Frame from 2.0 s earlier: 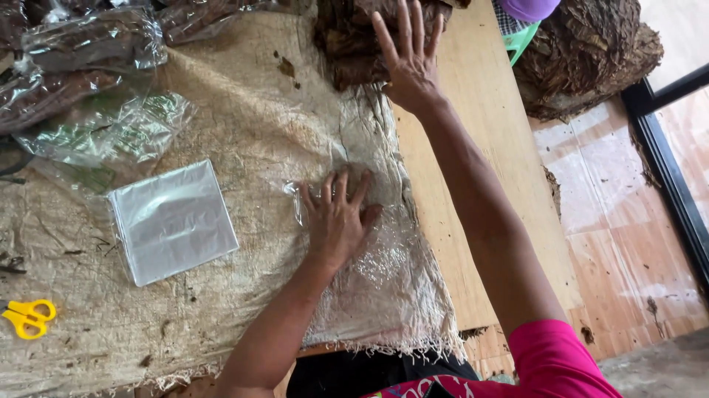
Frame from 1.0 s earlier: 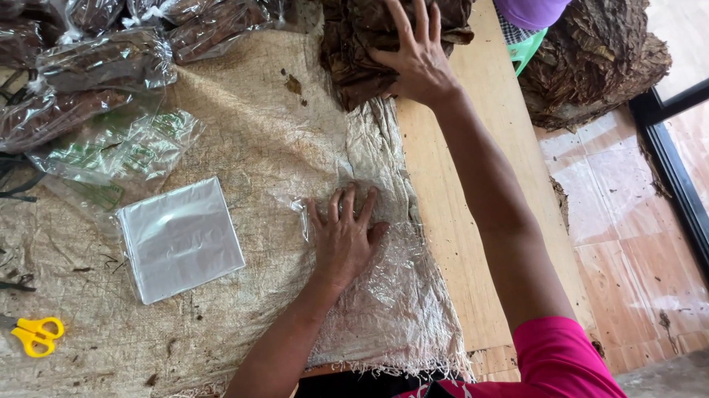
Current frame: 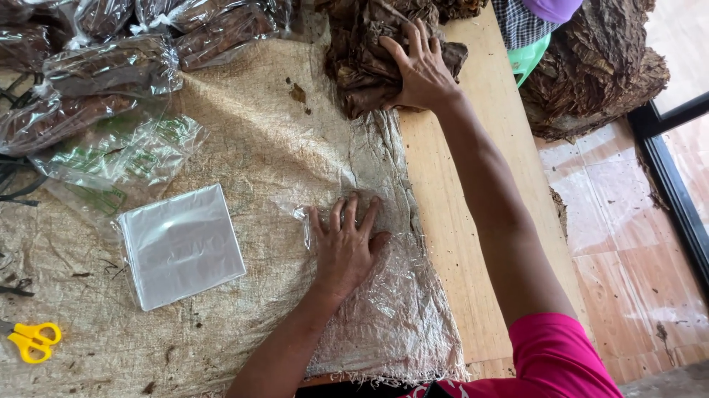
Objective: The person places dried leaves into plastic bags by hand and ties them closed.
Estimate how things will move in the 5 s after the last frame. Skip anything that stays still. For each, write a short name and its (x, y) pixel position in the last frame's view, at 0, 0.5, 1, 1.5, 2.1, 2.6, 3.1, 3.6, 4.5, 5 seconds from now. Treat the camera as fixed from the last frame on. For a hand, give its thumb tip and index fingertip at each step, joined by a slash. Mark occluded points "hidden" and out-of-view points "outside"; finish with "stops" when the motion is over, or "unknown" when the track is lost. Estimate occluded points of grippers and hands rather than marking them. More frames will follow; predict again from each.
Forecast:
bunch of rolled dark brown leaves: (392, 69) (396, 82) (442, 150) (451, 211) (444, 205) (468, 216) stops
large dried brown leaf: hidden hidden (381, 119) (381, 119) (381, 119) (381, 119) (363, 109) (418, 258) (402, 348) (398, 344)
left hand: (387, 234)/(373, 199) (384, 234)/(371, 200) (383, 238)/(368, 203) (384, 243)/(367, 203) (381, 238)/(365, 203) (382, 237)/(367, 201) (373, 234)/(356, 205) (362, 222)/(357, 205) (319, 282)/(317, 264) (384, 375)/(381, 348)
right hand: (385, 106)/(381, 33) (389, 103)/(386, 55) (442, 157)/(441, 119) (435, 217)/(477, 166) (444, 214)/(466, 163) (406, 146)/(416, 92) (382, 111)/(383, 112) (452, 205)/(446, 193) (407, 337)/(392, 321) (415, 370)/(402, 353)

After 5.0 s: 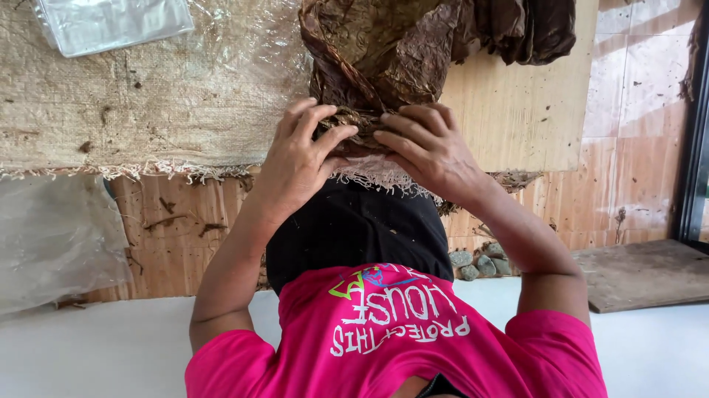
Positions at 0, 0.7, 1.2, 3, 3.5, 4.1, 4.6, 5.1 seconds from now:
large dried brown leaf: (377, 69) (394, 63) (390, 63) (426, 110) (407, 98) (393, 120) (406, 90) (376, 80)
clear plastic bag: (277, 50) (277, 50) (277, 50) (277, 50) (277, 50) (277, 50) (282, 39) (341, 67)
left hand: (348, 161)/(351, 129) (356, 92)/(345, 74) (347, 73)/(347, 72) (361, 121)/(339, 115) (371, 97)/(386, 67) (357, 111)/(356, 82) (297, 59)/(295, 59) (370, 106)/(365, 97)
right hand: (383, 155)/(374, 131) (435, 89)/(438, 82) (397, 118)/(391, 105) (485, 99)/(457, 86) (408, 154)/(435, 123) (429, 145)/(412, 137) (436, 121)/(438, 98) (372, 113)/(376, 96)

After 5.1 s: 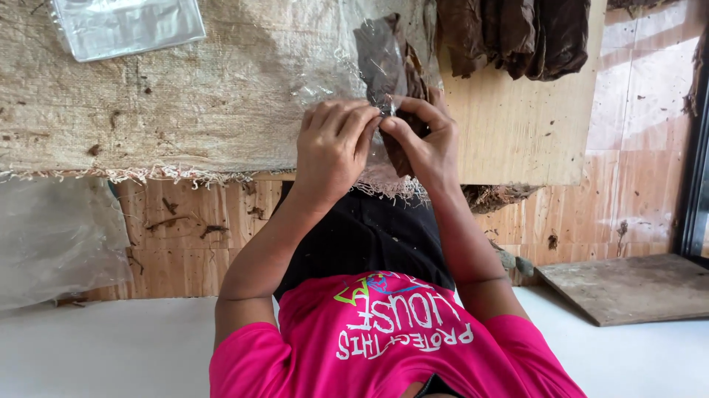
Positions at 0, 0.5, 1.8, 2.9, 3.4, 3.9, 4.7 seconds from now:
large dried brown leaf: (393, 94) (389, 90) (400, 120) (386, 133) (388, 122) (364, 138) (419, 98)
clear plastic bag: (354, 77) (355, 75) (369, 73) (381, 98) (372, 105) (360, 127) (396, 75)
left hand: (381, 116)/(377, 107) (369, 109)/(362, 108) (364, 123)/(407, 86) (349, 149)/(322, 104) (408, 169)/(392, 139) (373, 124)/(316, 64) (390, 149)/(384, 147)
right hand: (383, 123)/(387, 106) (394, 108)/(399, 118) (406, 151)/(398, 140) (394, 177)/(398, 152) (400, 160)/(399, 143) (374, 184)/(377, 148) (452, 138)/(429, 116)

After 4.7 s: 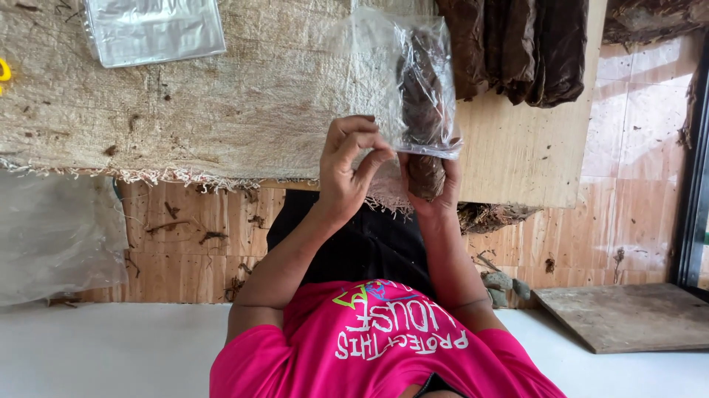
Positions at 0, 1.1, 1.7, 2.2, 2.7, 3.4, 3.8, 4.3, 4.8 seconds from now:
large dried brown leaf: (425, 111) (374, 126) (379, 128) (385, 127) (379, 113) (347, 47) (313, 15) (339, 20) (442, 89)
clear plastic bag: (404, 86) (380, 140) (380, 134) (394, 138) (402, 131) (386, 74) (348, 42) (356, 37) (469, 90)
left hand: (397, 154)/(391, 152) (378, 153)/(324, 69) (302, 96)/(324, 66) (329, 103)/(369, 73) (385, 125)/(384, 105) (334, 38)/(345, 21) (322, 23)/outside (327, 10)/outside (377, 86)/(356, 31)
right hand: (456, 150)/(434, 128) (363, 170)/(358, 128) (369, 165)/(391, 129) (391, 159)/(399, 130) (379, 152)/(389, 129) (429, 166)/(468, 90) (484, 156)/(510, 136) (432, 137)/(448, 87) (630, 114)/(621, 114)

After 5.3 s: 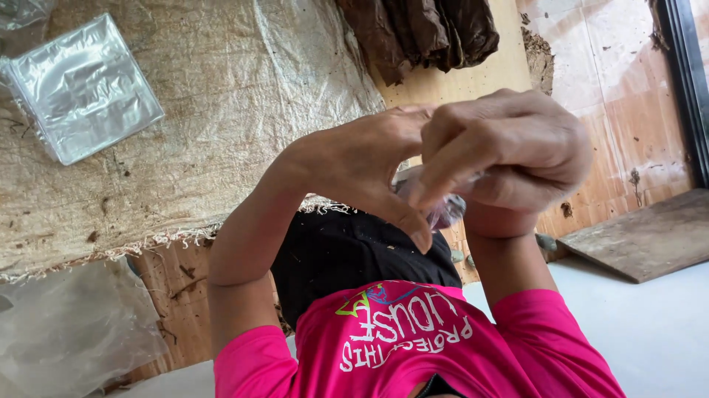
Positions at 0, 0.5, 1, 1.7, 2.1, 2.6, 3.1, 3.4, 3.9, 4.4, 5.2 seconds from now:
large dried brown leaf: (434, 205) (368, 206) (365, 216) (346, 265) (305, 276) (309, 231) (314, 172) (432, 170) (396, 73) (369, 221) (354, 213)
clear plastic bag: (434, 202) (369, 180) (369, 195) (346, 263) (318, 273) (398, 212) (333, 177) (439, 174) (400, 69) (369, 221) (354, 210)
left hand: (420, 247)/(438, 185) (397, 171)/(413, 152) (400, 187)/(410, 178) (397, 204)/(377, 233) (393, 261)/(365, 267) (387, 232)/(379, 228) (352, 206)/(365, 191) (327, 112)/(327, 109) (317, 128)/(316, 138) (362, 166)/(356, 172) (359, 166)/(355, 165)
right hand: (456, 177)/(439, 189) (409, 105)/(406, 80) (366, 135)/(371, 129) (381, 156)/(355, 149) (422, 236)/(413, 226) (437, 207)/(431, 200) (443, 197)/(441, 197) (362, 149)/(368, 148) (339, 148)/(349, 149) (363, 185)/(357, 188) (365, 163)/(365, 155)

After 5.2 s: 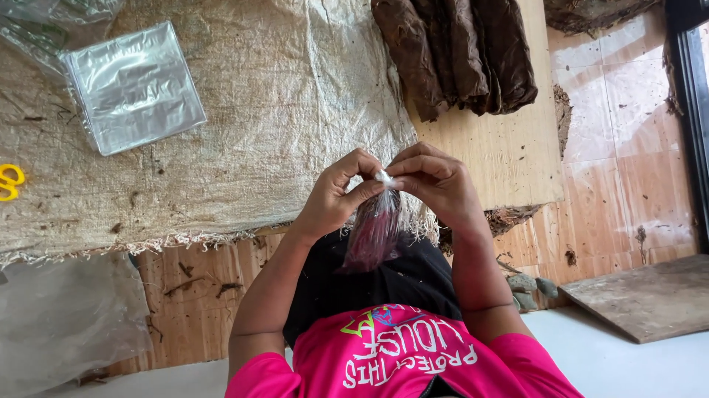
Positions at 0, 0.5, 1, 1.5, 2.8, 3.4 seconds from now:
large dried brown leaf: (373, 230) (375, 237) (363, 244) (365, 245) (370, 222) (349, 230)
clear plastic bag: (373, 227) (374, 234) (363, 241) (363, 241) (370, 220) (349, 230)
left hand: (385, 185)/(381, 184) (379, 172)/(383, 172) (376, 166)/(372, 160) (379, 171)/(377, 165) (347, 167)/(335, 142) (336, 236)/(324, 171)
right hand: (390, 183)/(390, 176) (385, 177)/(393, 174) (381, 166)/(380, 161) (384, 170)/(382, 163) (367, 241)/(378, 176) (379, 257)/(363, 198)

